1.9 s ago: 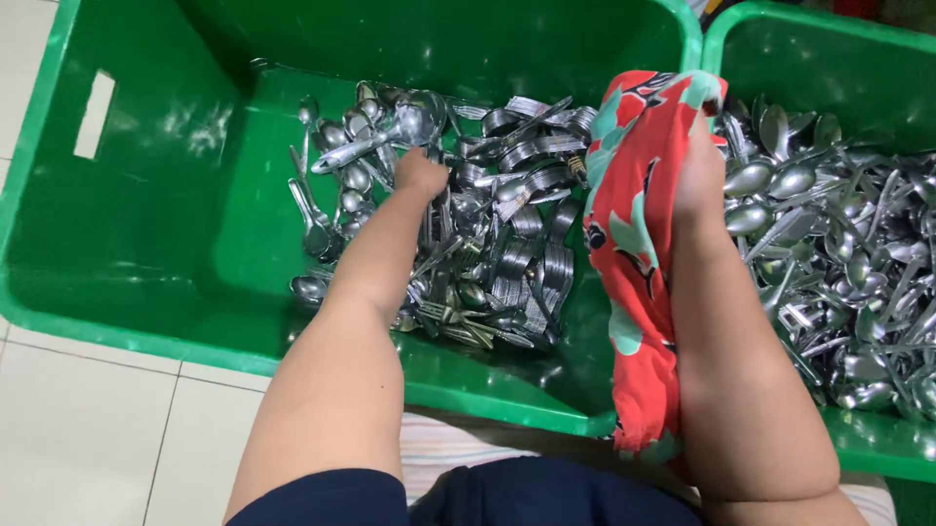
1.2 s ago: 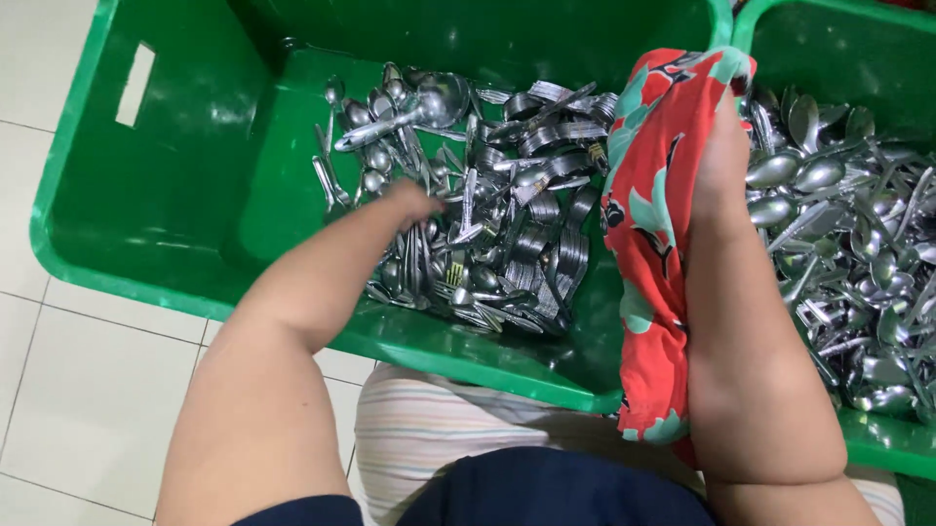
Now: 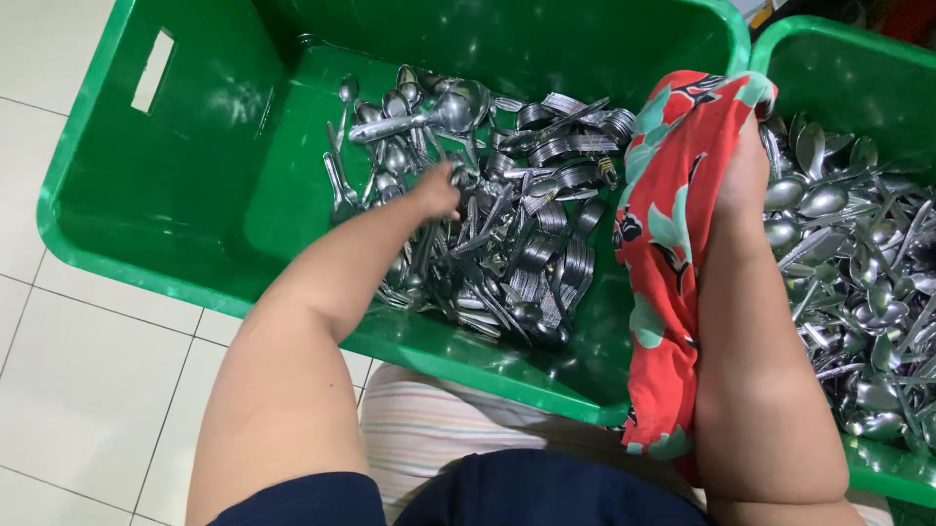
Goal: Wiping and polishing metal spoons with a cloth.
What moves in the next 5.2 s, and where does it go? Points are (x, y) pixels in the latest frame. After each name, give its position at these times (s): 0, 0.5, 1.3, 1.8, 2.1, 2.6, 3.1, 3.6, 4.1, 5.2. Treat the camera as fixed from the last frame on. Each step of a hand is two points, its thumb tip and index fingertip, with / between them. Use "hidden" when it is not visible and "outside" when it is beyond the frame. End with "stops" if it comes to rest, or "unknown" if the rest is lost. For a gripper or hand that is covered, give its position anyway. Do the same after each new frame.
red floral cloth: (670, 237) (669, 231) (663, 229) (661, 232) (649, 231) (642, 241) (642, 261) (639, 271) (641, 269) (657, 273)
bunch of metal spoons: (430, 248) (402, 213) (395, 229) (388, 89) (348, 37) (422, 104) (425, 146) (455, 142) (442, 133) (495, 146)
left hand: (452, 201)/(451, 165) (403, 171)/(410, 167) (407, 189)/(390, 170) (389, 100)/(382, 98) (372, 28)/(368, 9) (396, 79)/(380, 62) (452, 114)/(428, 88) (508, 153)/(439, 57) (465, 130)/(463, 91) (563, 151)/(512, 109)
right hand: (740, 88)/(706, 107) (736, 86)/(721, 114) (723, 83)/(695, 106) (710, 71)/(708, 115) (710, 74)/(683, 98) (709, 70)/(696, 97) (693, 82)/(635, 101) (706, 91)/(658, 101) (708, 98)/(669, 105) (736, 90)/(697, 111)

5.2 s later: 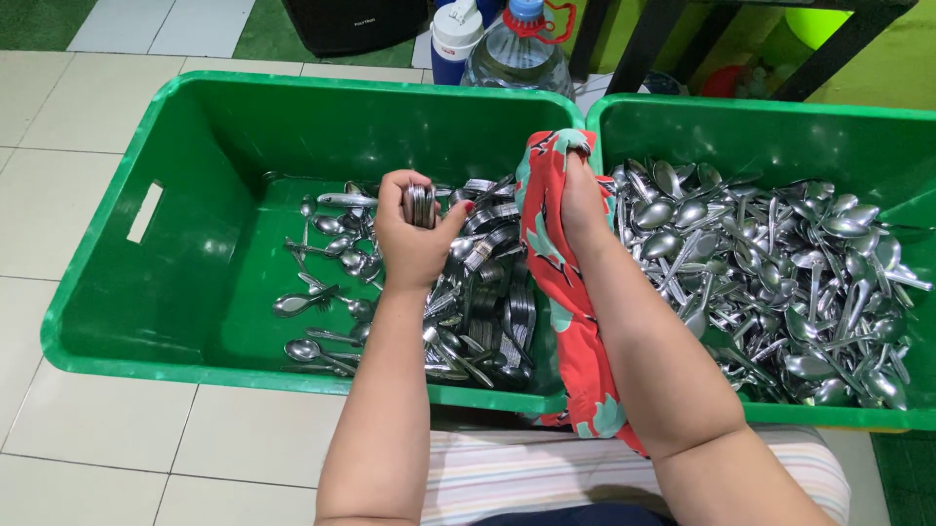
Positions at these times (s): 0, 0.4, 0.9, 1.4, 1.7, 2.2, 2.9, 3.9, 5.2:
red floral cloth: (559, 278) (557, 278) (551, 284) (556, 293) (561, 286) (567, 276) (579, 247) (561, 266) (563, 263)
bunch of metal spoons: (420, 207) (439, 210) (462, 224) (466, 250) (495, 232) (516, 172) (447, 158) (481, 165) (471, 166)
metal spoon: hidden hidden hidden hidden hidden hidden (497, 150) (527, 197) (542, 157)
left hand: (468, 203)/(427, 182) (476, 199)/(396, 155) (419, 217)/(407, 161) (435, 194)/(430, 181) (506, 259)/(500, 262) (503, 221)/(512, 239) (478, 197)/(472, 203) (519, 216)/(509, 223) (507, 213)/(494, 221)
right hand: (565, 147)/(547, 164) (563, 146)/(547, 164) (499, 227)/(494, 154) (472, 234)/(467, 206) (524, 190)/(529, 164) (553, 159)/(559, 155) (619, 127)/(586, 128) (535, 173)/(550, 156) (552, 159)/(548, 164)

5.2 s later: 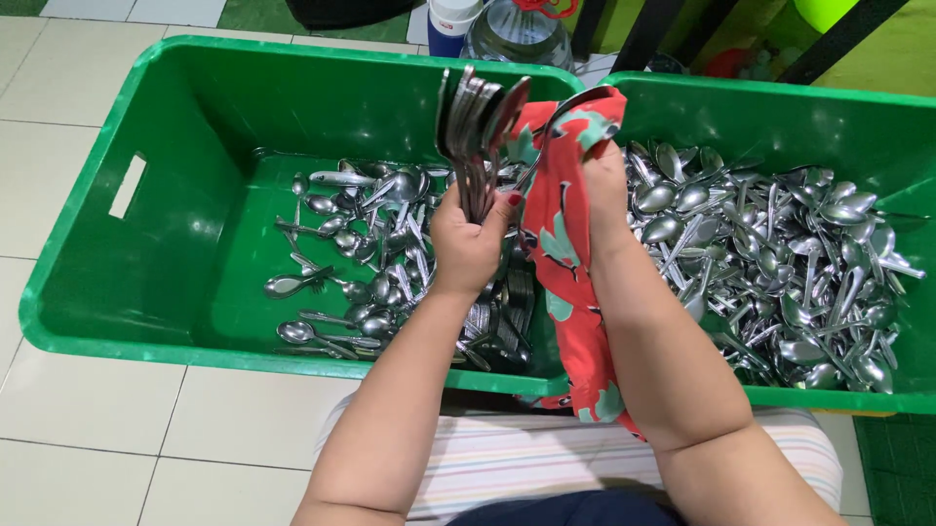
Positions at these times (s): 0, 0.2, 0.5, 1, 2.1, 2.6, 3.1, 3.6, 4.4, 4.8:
red floral cloth: (566, 245) (554, 249) (553, 264) (566, 249) (570, 242) (572, 242) (562, 250) (569, 246) (551, 266) (557, 248)
bunch of metal spoons: (474, 143) (462, 140) (455, 138) (450, 138) (472, 134) (473, 138) (492, 144) (484, 145) (446, 139) (457, 137)
metal spoon: (547, 134) (540, 130) (527, 129) (564, 132) (696, 70) hidden hidden hidden hidden hidden
metal spoon: hidden hidden hidden hidden hidden (539, 145) (538, 177) (544, 172) (522, 134) (553, 135)
left hand: (510, 193)/(497, 201) (509, 187)/(496, 198) (487, 187)/(485, 192) (502, 191)/(482, 198) (490, 192)/(497, 188) (514, 196)/(505, 198) (522, 204)/(507, 205) (518, 202)/(508, 204) (494, 189)/(488, 195) (491, 194)/(489, 196)
right hand: (557, 137)/(552, 143) (531, 148)/(532, 146) (518, 186)/(510, 171) (579, 131)/(578, 134) (631, 125)/(610, 127) (629, 169)/(597, 99) (553, 148)/(566, 114) (595, 139)/(582, 134) (500, 172)/(506, 176) (555, 139)/(558, 142)

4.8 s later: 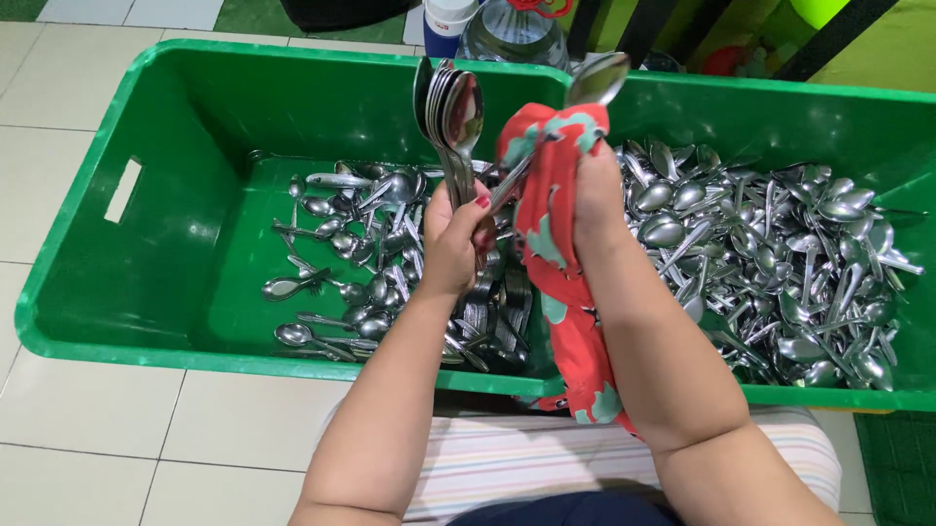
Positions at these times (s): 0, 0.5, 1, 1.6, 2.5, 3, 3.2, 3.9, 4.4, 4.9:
bunch of metal spoons: (452, 137) (445, 137) (446, 132) (460, 136) (482, 139) (472, 142) (462, 141) (448, 137) (454, 139) (438, 137)
metal spoon: (548, 134) (568, 123) (598, 73) hidden hidden hidden hidden hidden hidden hidden
metal spoon: hidden hidden hidden (515, 145) (533, 183) (536, 164) (531, 155) (532, 131) (560, 131) (573, 78)
left hand: (486, 194)/(484, 197) (491, 184)/(479, 201) (465, 185)/(479, 183) (499, 191)/(494, 187) (517, 202)/(502, 202) (513, 197)/(502, 198) (510, 194)/(499, 197) (493, 181)/(488, 191) (503, 187)/(486, 197) (496, 174)/(474, 181)
right hand: (550, 138)/(553, 141) (523, 141)/(532, 145) (532, 187)/(515, 155) (602, 127)/(616, 97) (579, 124)/(582, 111) (587, 131)/(568, 137) (558, 149)/(540, 147) (507, 157)/(508, 167) (561, 122)/(562, 136) (507, 168)/(505, 159)

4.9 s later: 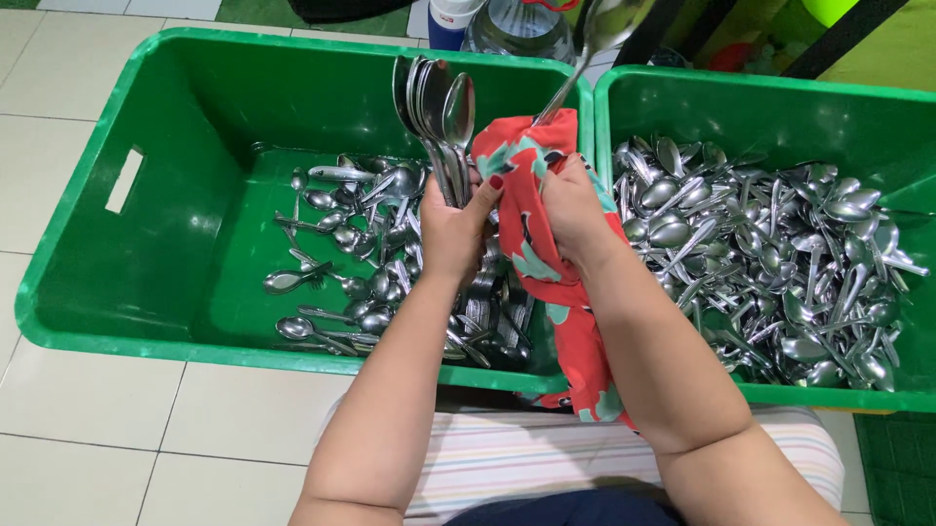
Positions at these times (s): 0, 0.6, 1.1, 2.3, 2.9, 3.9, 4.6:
red floral cloth: (544, 256) (562, 238) (546, 249) (563, 247) (558, 249) (570, 239) (538, 262)
bunch of metal spoons: (440, 131) (460, 126) (471, 132) (490, 137) (471, 131) (454, 130) (426, 122)
metal spoon: hidden (506, 147) (519, 164) (534, 185) (530, 149) (568, 134) (541, 69)
left hand: (498, 170)/(476, 177) (500, 185)/(502, 178) (511, 196)/(509, 194) (511, 209)/(509, 197) (509, 193)/(504, 189) (506, 185)/(488, 185) (477, 158)/(474, 166)
right hand: (509, 164)/(507, 155) (593, 126)/(606, 98) (511, 171)/(529, 139) (588, 135)/(568, 114) (561, 137)/(544, 152) (581, 128)/(584, 127) (487, 177)/(495, 169)

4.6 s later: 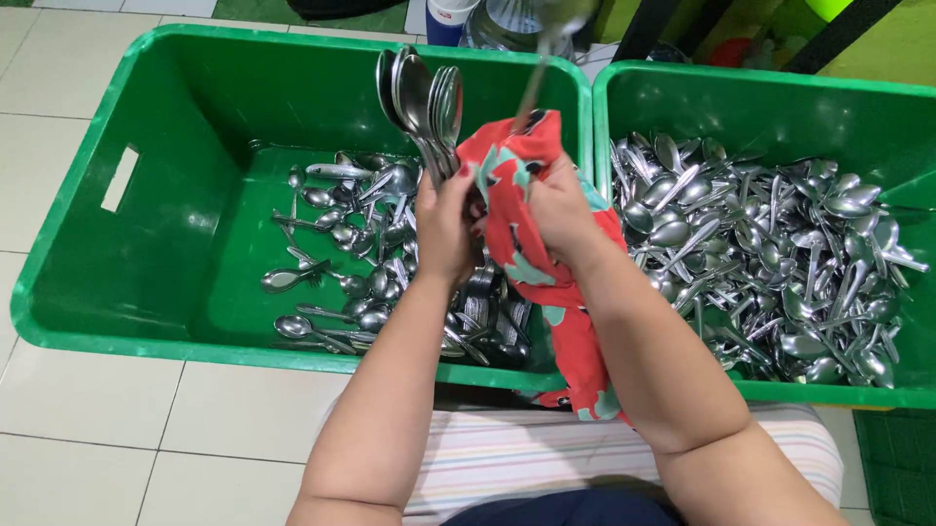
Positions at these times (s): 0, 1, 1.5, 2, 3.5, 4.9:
red floral cloth: (538, 260) (548, 250) (554, 248) (560, 242) (559, 244) (538, 257)
bunch of metal spoons: (426, 120) (469, 136) (476, 133) (477, 136) (455, 128) (428, 127)
metal spoon: hidden (531, 142) (529, 168) (536, 162) (554, 132) (589, 67)
left hand: (477, 155)/(473, 164) (515, 194)/(498, 197) (517, 195)/(497, 195) (517, 196)/(500, 199) (493, 173)/(489, 190) (460, 182)/(471, 158)
right hand: (487, 174)/(495, 167) (526, 158)/(534, 138) (538, 147)/(545, 118) (588, 111)/(568, 104) (568, 131)/(557, 118) (510, 172)/(520, 143)

